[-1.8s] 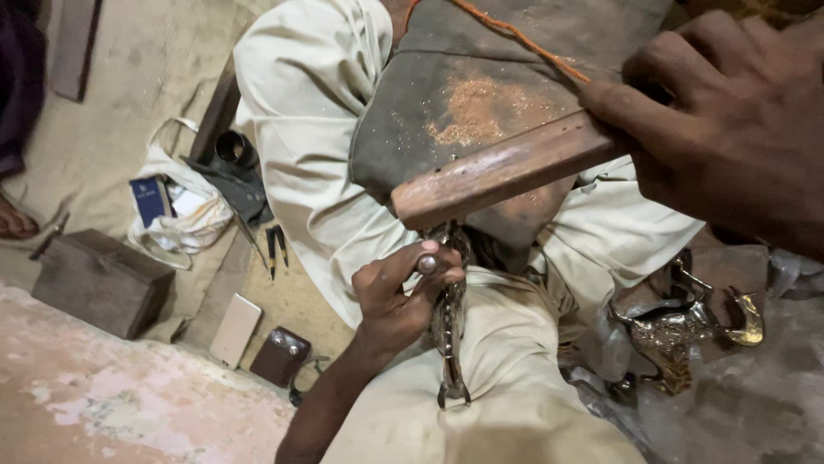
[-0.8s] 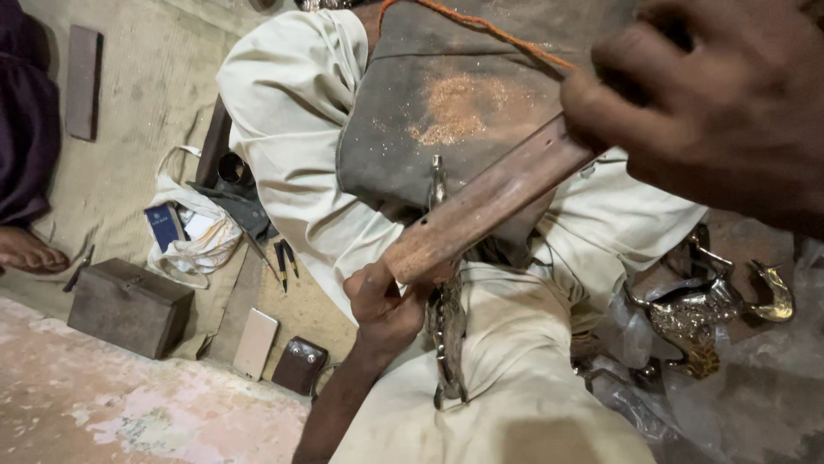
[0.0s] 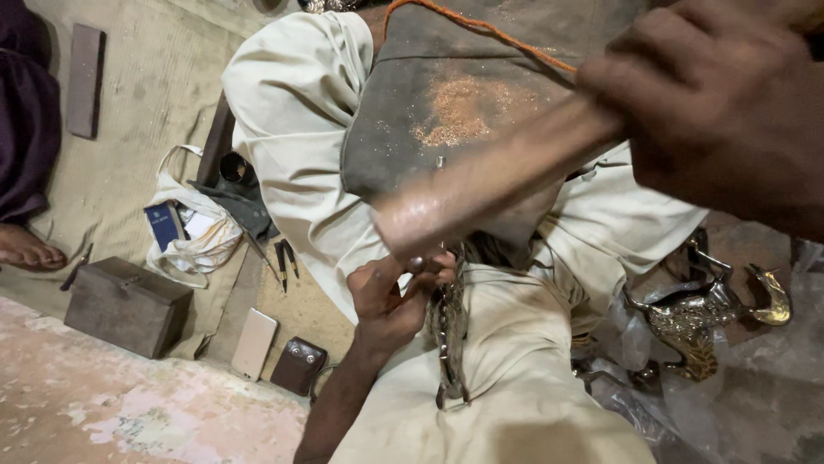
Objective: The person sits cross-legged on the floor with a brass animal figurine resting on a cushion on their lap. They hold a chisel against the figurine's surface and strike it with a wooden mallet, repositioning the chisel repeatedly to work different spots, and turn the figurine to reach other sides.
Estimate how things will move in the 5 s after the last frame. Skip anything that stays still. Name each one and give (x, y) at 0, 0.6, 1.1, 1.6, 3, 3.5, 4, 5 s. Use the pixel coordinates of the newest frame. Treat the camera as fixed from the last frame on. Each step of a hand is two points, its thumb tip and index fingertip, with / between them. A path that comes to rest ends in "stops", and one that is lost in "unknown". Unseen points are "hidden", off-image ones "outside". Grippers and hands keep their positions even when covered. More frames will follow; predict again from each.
wooden mallet stick: (566, 139) (574, 138) (587, 123) (611, 127) outside (554, 102) (612, 116) (638, 163)
metal chisel: (422, 266) (428, 262) (441, 239) (452, 234) (430, 226) (436, 233) (433, 232) (442, 259)
engraved brass horse figurine: (448, 312) (452, 307) (450, 302) (455, 304) (456, 285) (458, 291) (460, 290) (468, 304)
left hand: (424, 268)/(429, 243) (430, 269)/(437, 248) (441, 259)/(439, 214) (461, 260)/(454, 212) (452, 255)/(430, 199) (459, 254)/(433, 207) (459, 250)/(450, 224) (462, 275)/(436, 232)
right hand: (628, 123)/(603, 85) (646, 145)/(600, 101) (681, 122)/(630, 95) (685, 108)/(638, 66) (608, 85)/outside (611, 155)/(613, 93) (670, 113)/(643, 61) (699, 162)/(675, 99)

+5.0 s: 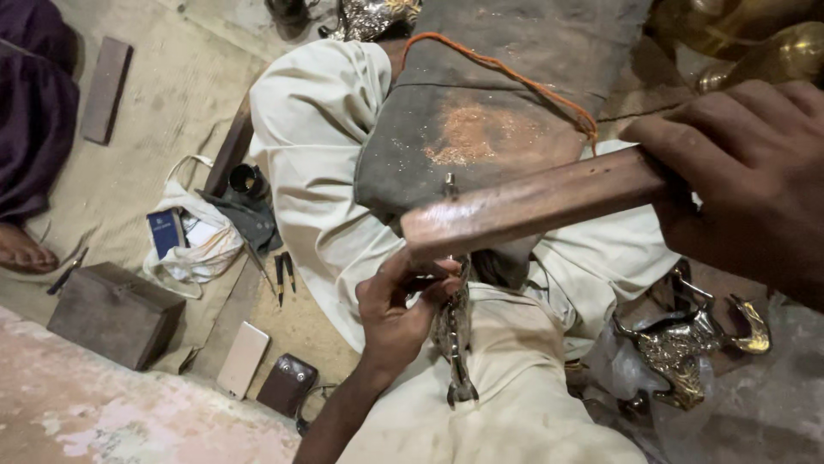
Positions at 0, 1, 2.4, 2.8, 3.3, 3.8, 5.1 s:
wooden mallet stick: (605, 183) (609, 179) (607, 191) (597, 195) (596, 173) (654, 126) (614, 195)
metal chisel: (429, 268) hidden hidden hidden (452, 269) (465, 279) (470, 278)
engraved brass horse figurine: (452, 312) (461, 309) (465, 320) (463, 317) (469, 314) (476, 316) (482, 315)
left hand: (447, 284)/(424, 241) (455, 284)/(456, 260) (455, 291)/(457, 260) (448, 287)/(461, 259) (453, 286)/(455, 247) (467, 289)/(471, 260) (468, 293)/(478, 254)
right hand: (657, 184)/(633, 128) (654, 174)/(637, 123) (658, 187)/(629, 150) (655, 199)/(620, 162) (650, 182)/(625, 150) (639, 187)/(662, 141) (673, 202)/(633, 161)

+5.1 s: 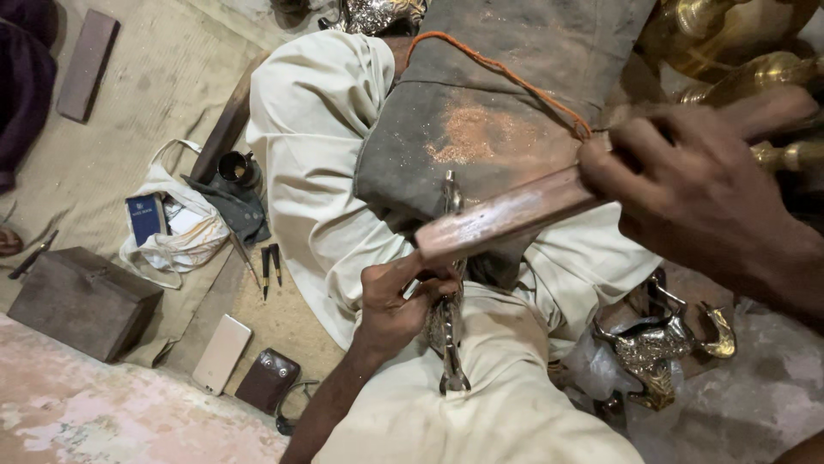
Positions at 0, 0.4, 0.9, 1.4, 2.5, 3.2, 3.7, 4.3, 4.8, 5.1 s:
wooden mallet stick: (579, 187) (575, 138) (655, 87) (598, 128) (562, 299) (562, 299) (562, 299) (562, 299) (562, 296) (673, 204)
metal chisel: (435, 268) (440, 260) (436, 258) (436, 256) (408, 290) (261, 142) (349, 219) (469, 214) (453, 183) (461, 168)
engraved brass horse figurine: (445, 307) (449, 306) (451, 302) (454, 293) (472, 361) (455, 172) (457, 201) (509, 186) stops
orange cord: (502, 70) (502, 70) (502, 70) (502, 70) (526, 119) (508, 97) (494, 83) (505, 122) (516, 125) (516, 125)
left hand: (433, 285)/(444, 243) (439, 282)/(446, 241) (443, 272)/(441, 238) (448, 275)/(441, 235) (403, 328)/(436, 289) (255, 167)/(297, 137) (334, 231)/(360, 215) (473, 223)/(469, 205) (475, 184)/(460, 158) (481, 176)/(466, 144)
right hand: (637, 198)/(599, 154) (612, 209)/(603, 169) (620, 194)/(625, 129) (610, 198)/(620, 143) (541, 147)/(539, 122) (549, 95)/(545, 78) (578, 117)/(581, 99) (566, 145)/(568, 133) (541, 265)/(559, 231) (642, 227)/(662, 197)

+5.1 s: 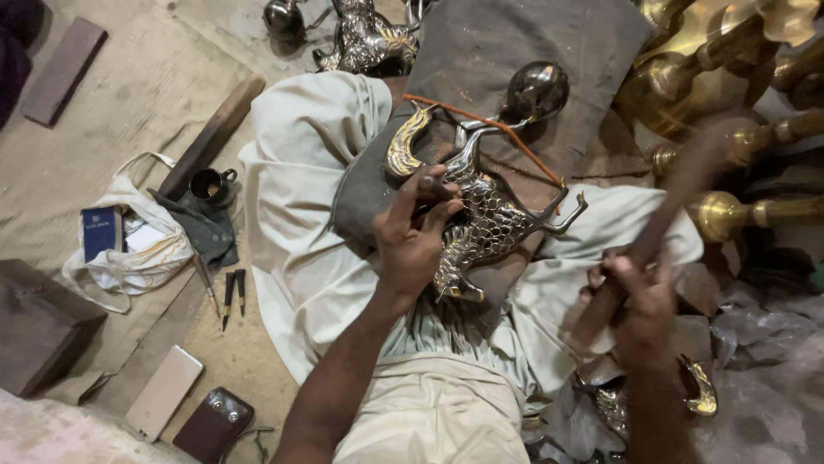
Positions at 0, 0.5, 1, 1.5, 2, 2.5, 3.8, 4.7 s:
wooden mallet stick: (650, 238) (586, 172) (565, 141) (537, 117) (556, 122) (569, 109) (555, 128) (571, 147)
metal chisel: (434, 189) (428, 198) (425, 204) (428, 200) (431, 205) (431, 208) (414, 219) (406, 229)
engraved brass horse figurine: (482, 217) (486, 219) (483, 220) (480, 221) (483, 223) (483, 221) (479, 229) (473, 231)
left hand: (455, 200)/(439, 165) (454, 196)/(438, 171) (453, 199)/(442, 185) (453, 209)/(430, 184) (452, 213)/(437, 196) (450, 215)/(432, 201) (435, 214)/(424, 202) (418, 225)/(415, 204)
right hand: (618, 265)/(637, 237) (639, 180)/(651, 162) (618, 152)/(616, 134) (576, 147)/(557, 72) (603, 148)/(587, 88) (600, 142)/(599, 76) (604, 146)/(587, 106) (605, 159)/(600, 120)

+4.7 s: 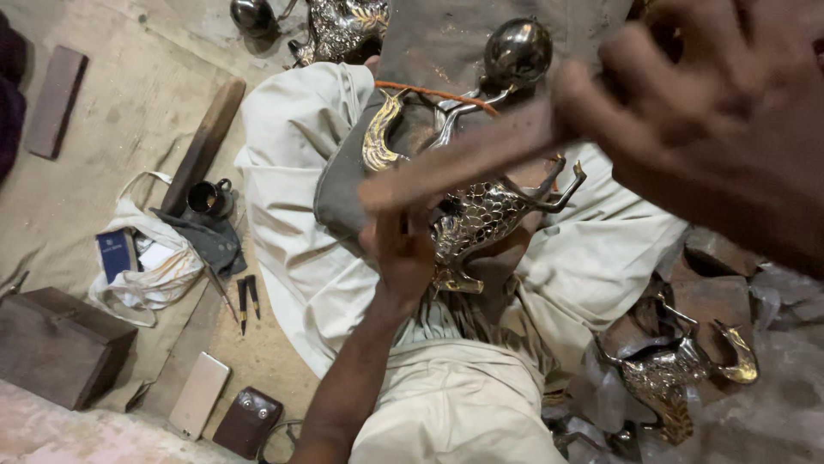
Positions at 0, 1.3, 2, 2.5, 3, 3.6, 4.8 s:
wooden mallet stick: (541, 129) (540, 157) (485, 191) (480, 183) (529, 179) (459, 92) (431, 138)
metal chisel: (406, 219) (395, 221) hidden hidden hidden (385, 182) (392, 200)
engraved brass horse figurine: (476, 213) (463, 223) (456, 234) (459, 228) (459, 222) (470, 206) (474, 215)
left hand: (417, 213)/(410, 192) (412, 206)/(402, 194) (407, 228)/(411, 223) (402, 228)/(405, 219) (409, 212)/(397, 191) (410, 193)/(390, 177) (414, 202)/(382, 186)
right hand: (608, 122)/(597, 77) (520, 159)/(507, 118) (496, 183)/(497, 151) (518, 180)/(503, 134) (549, 166)/(535, 137) (513, 106)/(502, 40) (489, 137)/(498, 102)

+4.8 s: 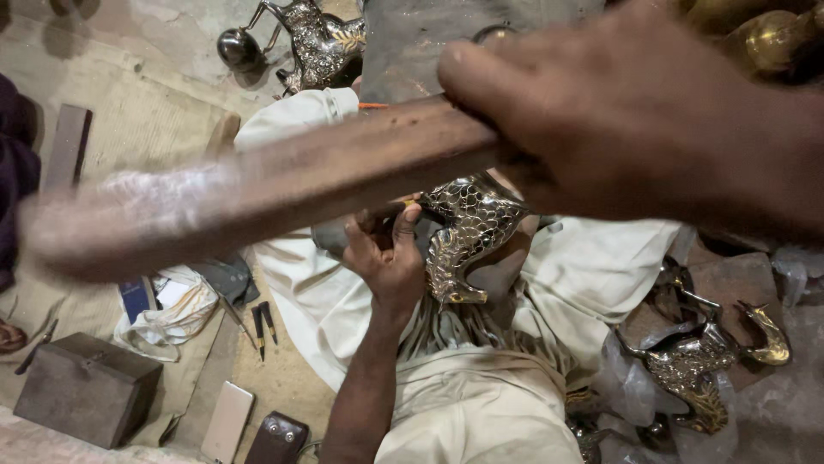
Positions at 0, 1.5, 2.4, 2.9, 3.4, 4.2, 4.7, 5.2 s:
wooden mallet stick: (412, 148) (449, 178) (466, 150) (441, 127) (452, 112) (470, 118) (473, 134) (512, 138)
metal chisel: (390, 210) (387, 247) (368, 227) (379, 205) (385, 203) (388, 206) (382, 222) (385, 220)
left hand: (412, 210)/(378, 198) (405, 233)/(385, 215) (391, 212)/(364, 199) (403, 205)/(379, 191) (407, 209)/(381, 192) (409, 208)/(379, 189) (405, 213)/(381, 194) (404, 214)/(379, 193)
right hand: (468, 140)/(473, 105) (518, 176)/(498, 130) (505, 152)/(507, 108) (522, 115)/(506, 78) (513, 121)/(497, 82) (532, 125)/(506, 83) (550, 135)/(527, 95) (609, 115)/(568, 82)

